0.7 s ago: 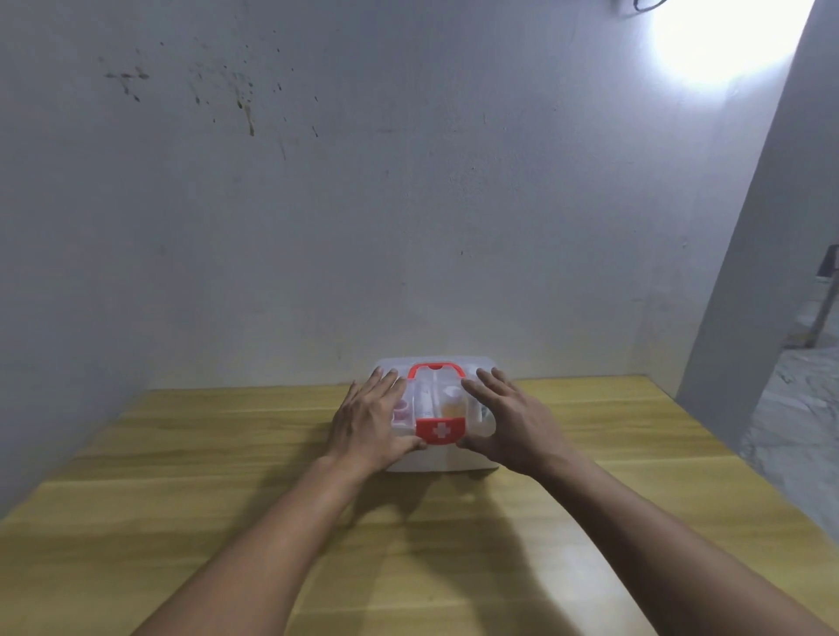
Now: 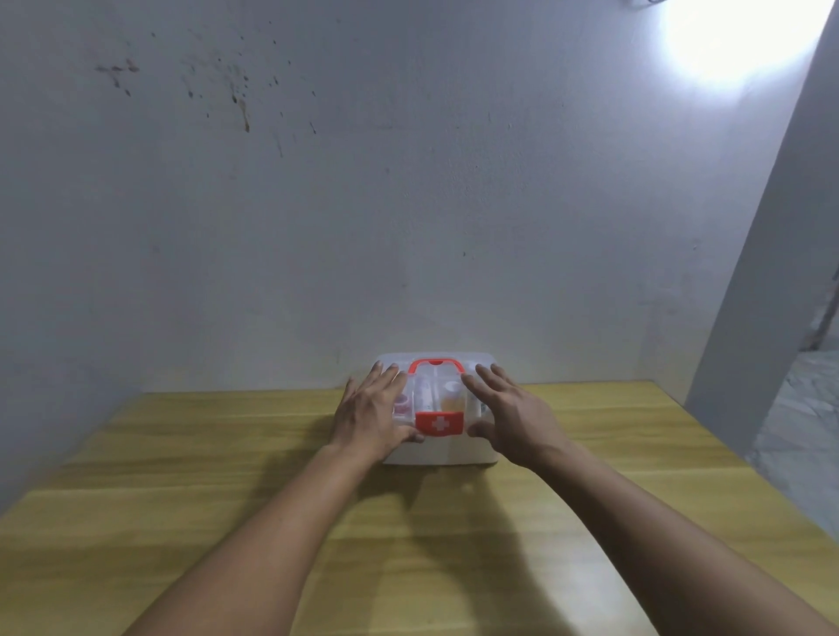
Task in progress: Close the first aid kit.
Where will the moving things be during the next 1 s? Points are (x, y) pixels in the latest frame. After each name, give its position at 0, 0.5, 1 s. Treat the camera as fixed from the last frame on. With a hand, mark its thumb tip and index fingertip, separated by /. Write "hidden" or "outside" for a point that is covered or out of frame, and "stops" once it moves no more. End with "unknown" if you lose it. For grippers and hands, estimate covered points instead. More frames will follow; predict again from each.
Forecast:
translucent white first aid kit with red handle and latch: (438, 409) (436, 389) (435, 383)
left hand: (424, 433)/(401, 362) (424, 408)/(401, 347) (423, 401)/(401, 342)
right hand: (466, 423)/(464, 364) (462, 401)/(461, 348) (461, 396)/(460, 343)

